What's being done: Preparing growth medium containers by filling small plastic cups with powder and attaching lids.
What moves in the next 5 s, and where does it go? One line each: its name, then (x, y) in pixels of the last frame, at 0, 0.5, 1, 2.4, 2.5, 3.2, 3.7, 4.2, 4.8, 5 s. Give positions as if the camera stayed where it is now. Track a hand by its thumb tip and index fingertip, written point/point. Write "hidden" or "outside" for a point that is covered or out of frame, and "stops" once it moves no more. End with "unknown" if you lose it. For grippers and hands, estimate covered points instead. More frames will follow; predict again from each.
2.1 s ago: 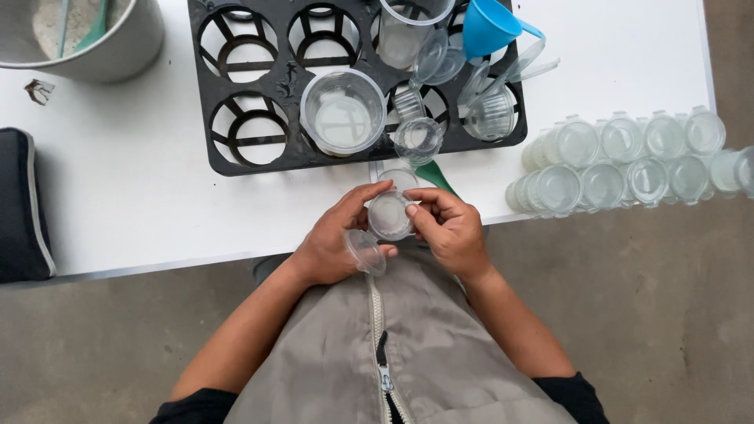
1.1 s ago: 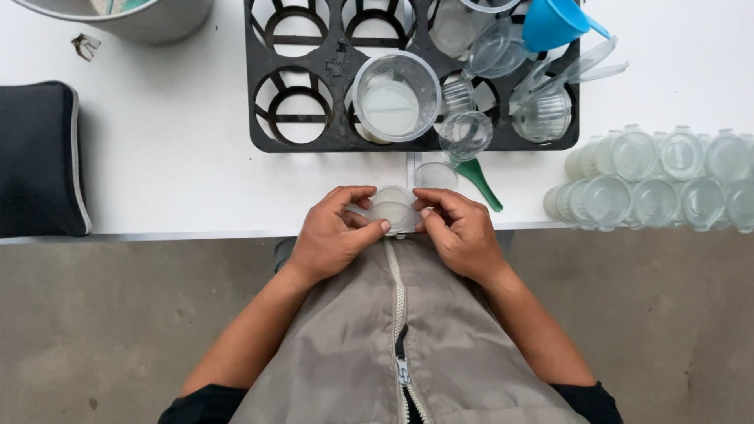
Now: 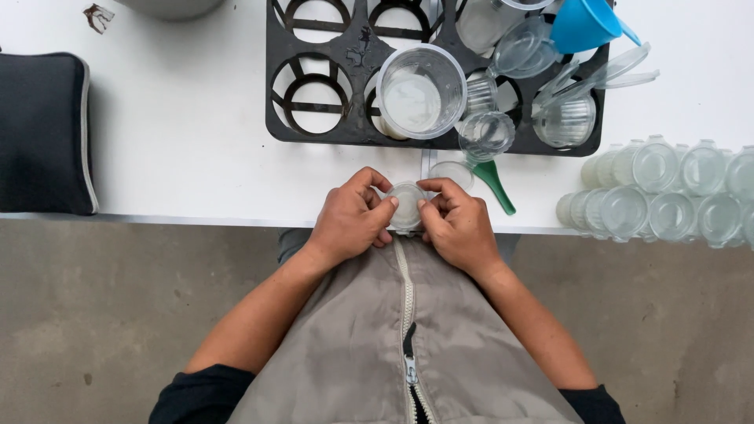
small clear plastic cup with hinged lid: (406, 206) (404, 207) (405, 208) (404, 205) (404, 206) (402, 207) (403, 209) (406, 205) (427, 210) (453, 216)
left hand: (391, 201)/(392, 195) (398, 190)/(390, 200) (398, 189)/(391, 197) (379, 204)/(393, 192) (379, 205)/(394, 192) (378, 205)/(393, 193) (378, 204)/(394, 193) (379, 205)/(394, 195) (386, 205)/(388, 196) (406, 213)/(403, 206)
right hand: (424, 205)/(417, 189) (422, 192)/(419, 193) (415, 187)/(419, 193) (400, 192)/(422, 189) (396, 205)/(422, 189) (423, 194)/(424, 191) (408, 188)/(422, 189) (396, 217)/(422, 191) (431, 197)/(423, 191) (452, 216)/(453, 189)

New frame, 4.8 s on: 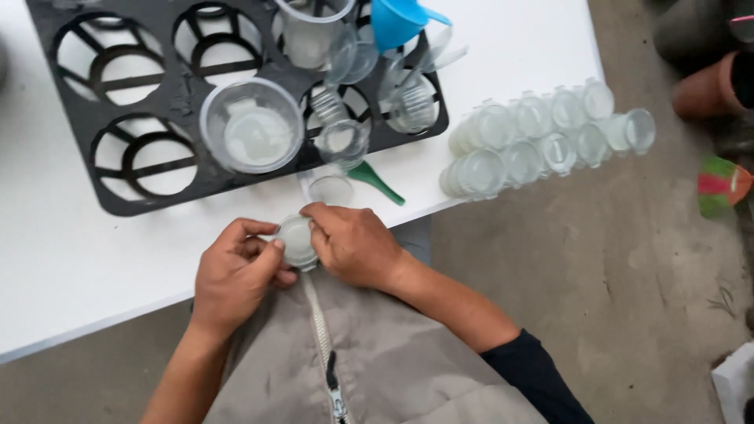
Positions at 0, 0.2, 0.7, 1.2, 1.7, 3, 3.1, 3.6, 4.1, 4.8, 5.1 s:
small clear plastic cup with hinged lid: (298, 241) (315, 242) (410, 213) (625, 144) (613, 135) (601, 145) stops
small clear plastic cup with hinged lid: (343, 143) (343, 143) (343, 143) (343, 143) (343, 143) (397, 168) (393, 181) (283, 220) (207, 207) (194, 186) (182, 162)
green plastic spoon: (375, 183) (375, 183) (375, 183) (375, 183) (375, 183) (375, 183) (375, 183) (375, 183) (370, 182) (369, 129) (309, 115)
left hand: (276, 243)/(276, 232) (294, 245)/(291, 238) (387, 227)/(371, 215) (377, 232)/(382, 211) (351, 231)/(358, 215) (344, 275)/(355, 252) (356, 283)/(357, 233) (307, 253)/(255, 184) (234, 229)/(149, 168) (222, 200)/(135, 165) (216, 181)/(121, 146)
right hand: (313, 221)/(305, 218) (336, 233)/(327, 208) (419, 224)/(420, 240) (642, 157)/(632, 174) (633, 146)/(612, 167) (390, 194)/(400, 140) (385, 215)/(403, 159) (280, 260)/(296, 205) (375, 195)/(382, 174) (398, 142)/(402, 127) (338, 102)/(328, 95)

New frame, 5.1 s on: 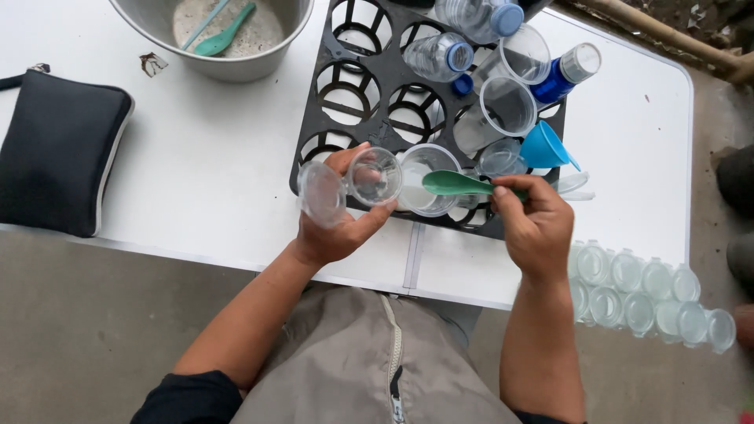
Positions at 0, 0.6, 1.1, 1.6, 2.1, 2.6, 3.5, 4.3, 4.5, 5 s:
green plastic spoon: (469, 186) (436, 184) (450, 180) (429, 165) (423, 171) (420, 174) (437, 179) (445, 178) (454, 170) (422, 172)
right hand: (501, 188)/(497, 180) (460, 172)/(449, 170) (483, 173)/(476, 169) (470, 161)/(463, 153) (461, 186)/(451, 181) (457, 189)/(450, 186) (467, 170)/(457, 169) (481, 169)/(473, 167) (493, 163)/(486, 159) (463, 170)/(454, 167)

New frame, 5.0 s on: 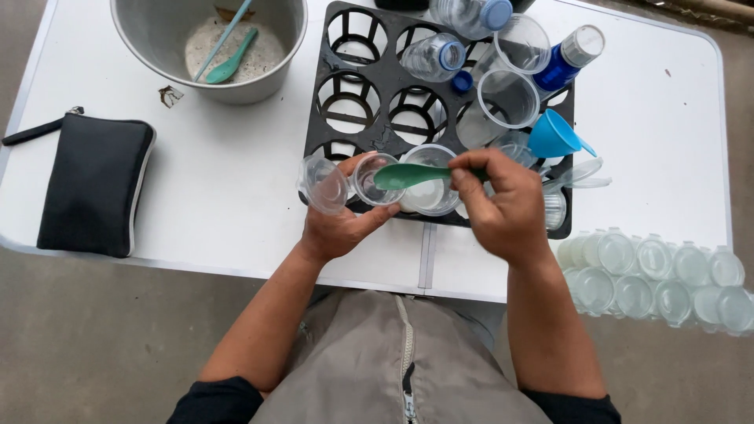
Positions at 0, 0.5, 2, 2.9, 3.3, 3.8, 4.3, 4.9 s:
green plastic spoon: (422, 174) (426, 178) (481, 173) (446, 182) (444, 184) (443, 185) (443, 185) (450, 179)
right hand: (459, 170)/(450, 168) (463, 202)/(454, 195) (524, 180)/(515, 176) (480, 174)/(470, 177) (471, 175)/(463, 177) (470, 176)/(461, 178) (472, 176)/(461, 177) (487, 174)/(479, 173)

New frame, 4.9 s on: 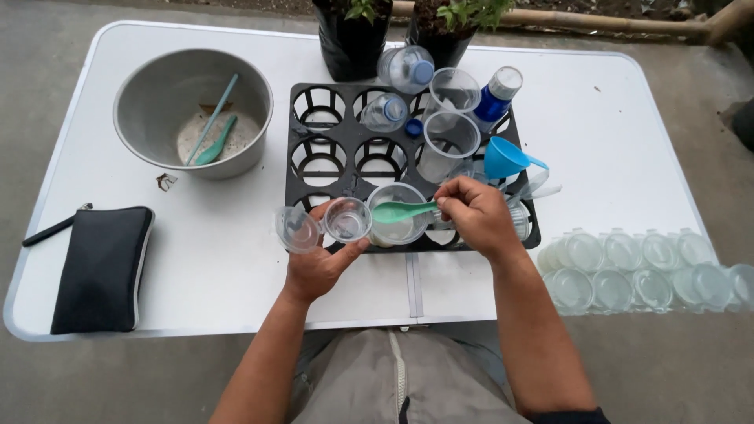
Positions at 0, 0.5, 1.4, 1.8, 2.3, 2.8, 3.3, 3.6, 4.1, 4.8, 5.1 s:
green plastic spoon: (412, 210) (420, 202) (382, 212) (387, 211) (424, 205) (407, 211) (406, 214) (411, 210) (419, 202) (385, 209) (379, 212)
right hand: (443, 200)/(436, 200) (456, 195)/(450, 193) (420, 227)/(412, 223) (426, 220)/(420, 219) (458, 203)/(454, 203) (435, 206)/(427, 206) (432, 203)/(427, 205) (443, 202)/(436, 202) (455, 195)/(451, 193) (420, 200)/(414, 200) (417, 209)/(409, 209)

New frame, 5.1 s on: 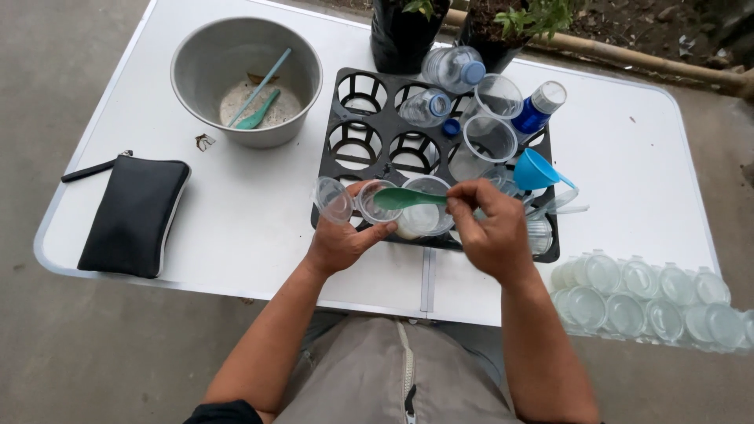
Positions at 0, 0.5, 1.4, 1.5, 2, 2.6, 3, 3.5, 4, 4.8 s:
green plastic spoon: (417, 198) (422, 195) (425, 196) (424, 195) (446, 192) (441, 200) (432, 205) (445, 203) (433, 193) (413, 197)
right hand: (455, 200)/(447, 199) (459, 215)/(454, 210) (459, 212)/(459, 208) (459, 211)/(457, 206) (482, 204)/(480, 203) (469, 200)/(464, 200) (460, 199)/(455, 199) (476, 200)/(470, 198) (471, 192)/(465, 188) (449, 212)/(442, 209)

